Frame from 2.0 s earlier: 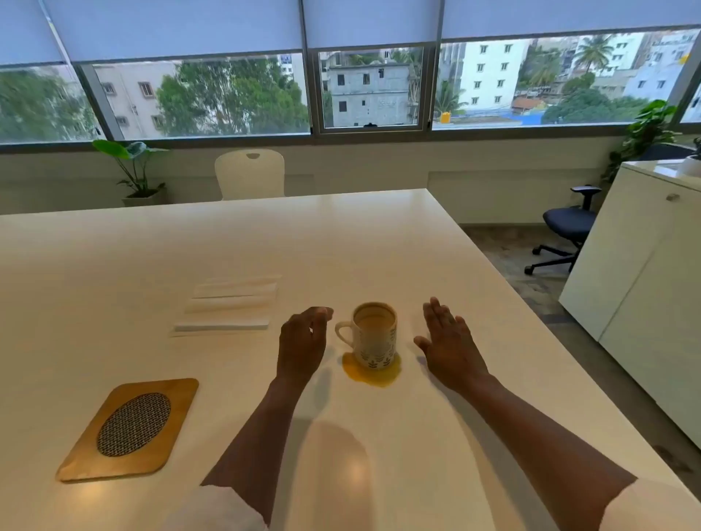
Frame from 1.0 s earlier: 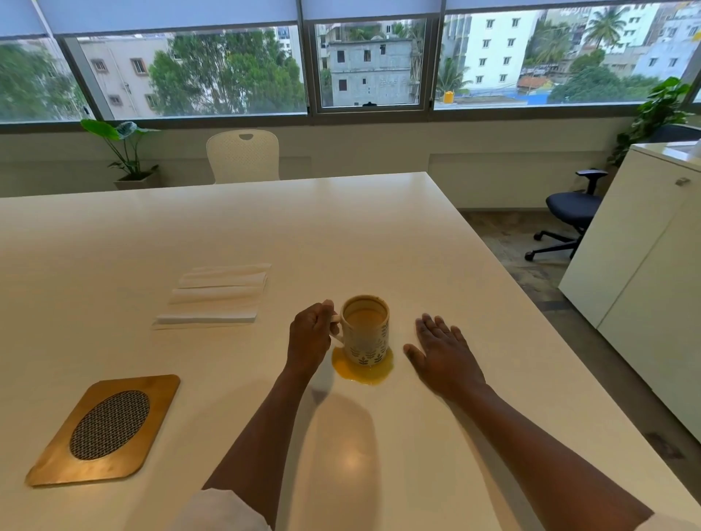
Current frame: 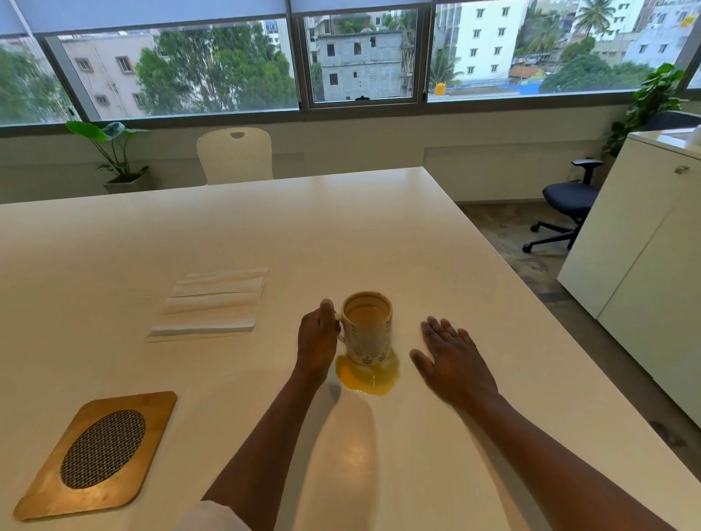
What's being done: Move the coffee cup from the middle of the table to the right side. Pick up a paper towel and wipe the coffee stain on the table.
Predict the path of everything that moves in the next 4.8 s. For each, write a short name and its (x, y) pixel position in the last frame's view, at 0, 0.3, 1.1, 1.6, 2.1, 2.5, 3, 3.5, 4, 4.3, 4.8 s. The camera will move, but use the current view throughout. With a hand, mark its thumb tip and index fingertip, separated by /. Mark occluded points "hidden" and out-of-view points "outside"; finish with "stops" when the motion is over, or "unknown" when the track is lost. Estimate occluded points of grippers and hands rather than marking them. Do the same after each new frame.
leaf-patterned coffee mug: (367, 327) (371, 305) (380, 268) stops
left hand: (325, 300)/(336, 330) (330, 275)/(341, 306) (345, 243)/(358, 267) (351, 239)/(361, 261) (349, 243)/(362, 265) (349, 245)/(363, 267) (349, 241)/(353, 262) (337, 270)/(334, 279) (294, 293)/(292, 298) (242, 302)/(240, 305) (226, 330)/(226, 313)
right hand: (415, 349)/(425, 319) (415, 348)/(426, 319) (416, 346)/(425, 317) (414, 343)/(424, 316) (415, 342)/(424, 316) (415, 344)/(424, 318) (415, 344)/(424, 318) (419, 335)/(422, 311) (361, 320)/(365, 294) (298, 320)/(303, 290) (251, 334)/(257, 302)

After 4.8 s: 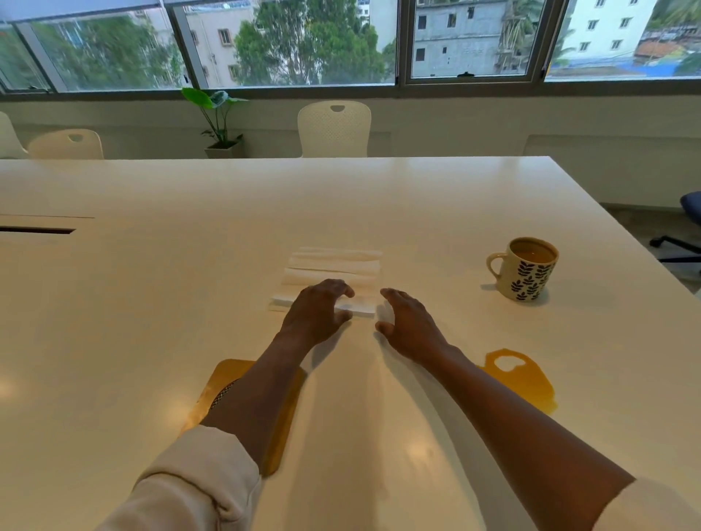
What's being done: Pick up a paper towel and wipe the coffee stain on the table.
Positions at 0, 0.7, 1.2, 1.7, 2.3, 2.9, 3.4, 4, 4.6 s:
white paper towel: (329, 280) (344, 302) (348, 275) (366, 253) (390, 299) (423, 318) (472, 330) (548, 327) (554, 354)
left hand: (350, 313)/(350, 295) (346, 296)/(344, 298) (343, 257)/(340, 262) (369, 227)/(369, 231) (395, 275)/(396, 272) (439, 284)/(440, 300) (479, 284)/(470, 274) (458, 328)/(454, 308) (433, 339)/(431, 314)
right hand: (377, 323)/(383, 289) (380, 317)/(386, 293) (381, 317)/(389, 294) (440, 261)/(411, 276) (421, 295)/(420, 279) (473, 296)/(462, 281) (506, 308)/(493, 301) (568, 306)/(559, 289) (547, 360)/(523, 329)

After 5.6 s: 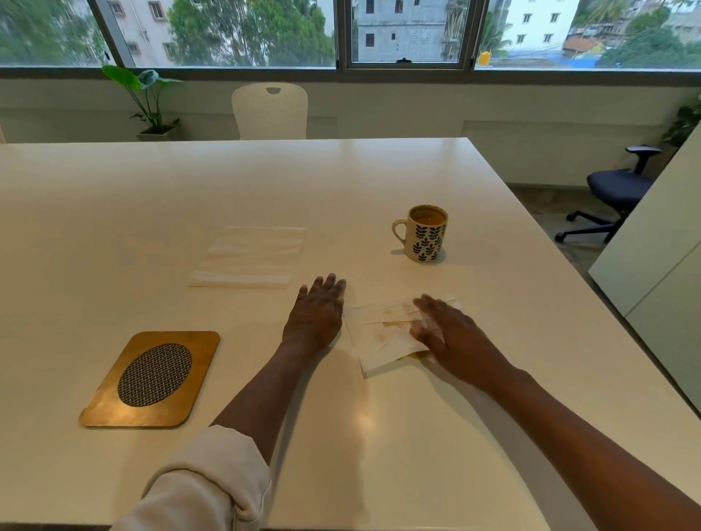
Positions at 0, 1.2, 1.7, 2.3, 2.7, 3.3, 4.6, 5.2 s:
white paper towel: (399, 330) (384, 353) (417, 333) (373, 333) (368, 362) (454, 337) (478, 321) (358, 316)
right hand: (412, 327)/(415, 297) (391, 342)/(385, 318) (432, 327)/(450, 299) (374, 319)/(381, 291) (376, 356)/(368, 322) (467, 335)/(469, 308) (482, 337)/(488, 309) (348, 353)/(352, 315)

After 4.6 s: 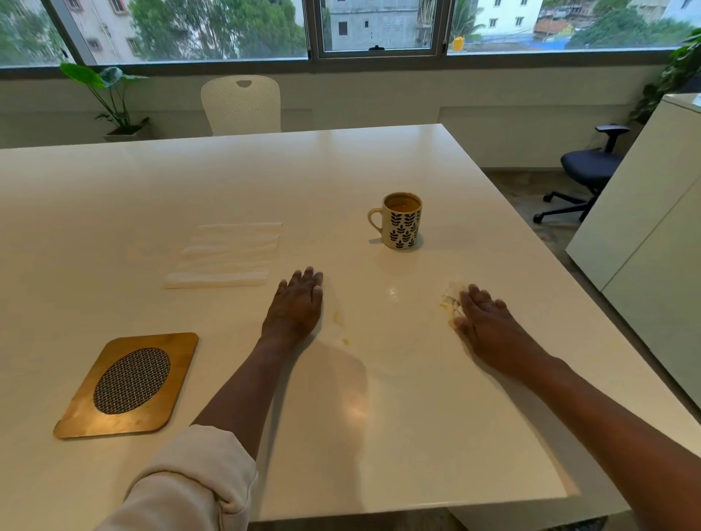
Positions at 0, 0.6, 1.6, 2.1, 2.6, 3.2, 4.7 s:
white paper towel: (455, 303) (336, 306) (488, 301) (381, 291) (337, 326) (403, 288) (425, 326)
right hand: (459, 318)/(464, 291) (328, 344)/(331, 306) (466, 330)/(492, 300) (354, 328)/(380, 290) (363, 337)/(341, 335) (411, 289)/(401, 280) (438, 325)/(425, 317)

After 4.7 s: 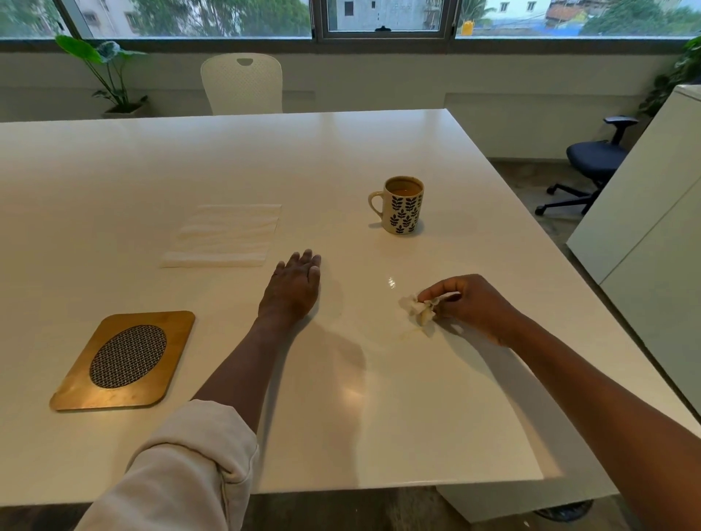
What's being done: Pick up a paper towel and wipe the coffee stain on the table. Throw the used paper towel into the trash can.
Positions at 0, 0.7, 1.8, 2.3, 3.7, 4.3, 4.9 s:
white paper towel: (423, 311) (360, 339) (496, 294) (692, 323) (652, 448) (619, 451) hidden
left hand: (311, 269)/(316, 255) (312, 269)/(317, 255) (487, 302)/(488, 281) (682, 332)/(680, 320) (651, 465)/(657, 452) (615, 449)/(599, 430) (700, 391)/(670, 364)
right hand: (435, 310)/(423, 302) (364, 342)/(367, 343) (496, 294)/(494, 291) (683, 329)/(677, 327) (653, 460)/(650, 450) (638, 462)/(635, 450) outside

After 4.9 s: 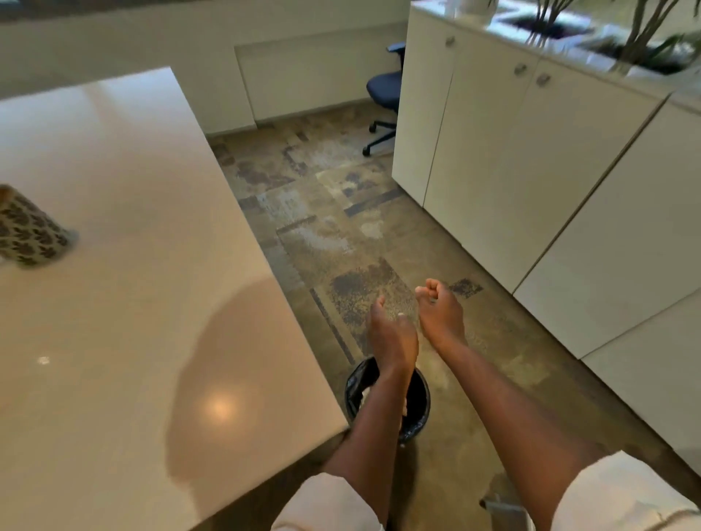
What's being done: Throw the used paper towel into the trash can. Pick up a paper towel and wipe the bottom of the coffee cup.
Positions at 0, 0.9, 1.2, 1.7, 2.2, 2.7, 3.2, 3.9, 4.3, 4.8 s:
left hand: (398, 313)/(380, 294) (82, 250)/(46, 221) outside outside outside outside outside outside outside outside
right hand: (420, 286)/(427, 282) (145, 213)/(153, 200) outside outside outside outside outside outside outside outside

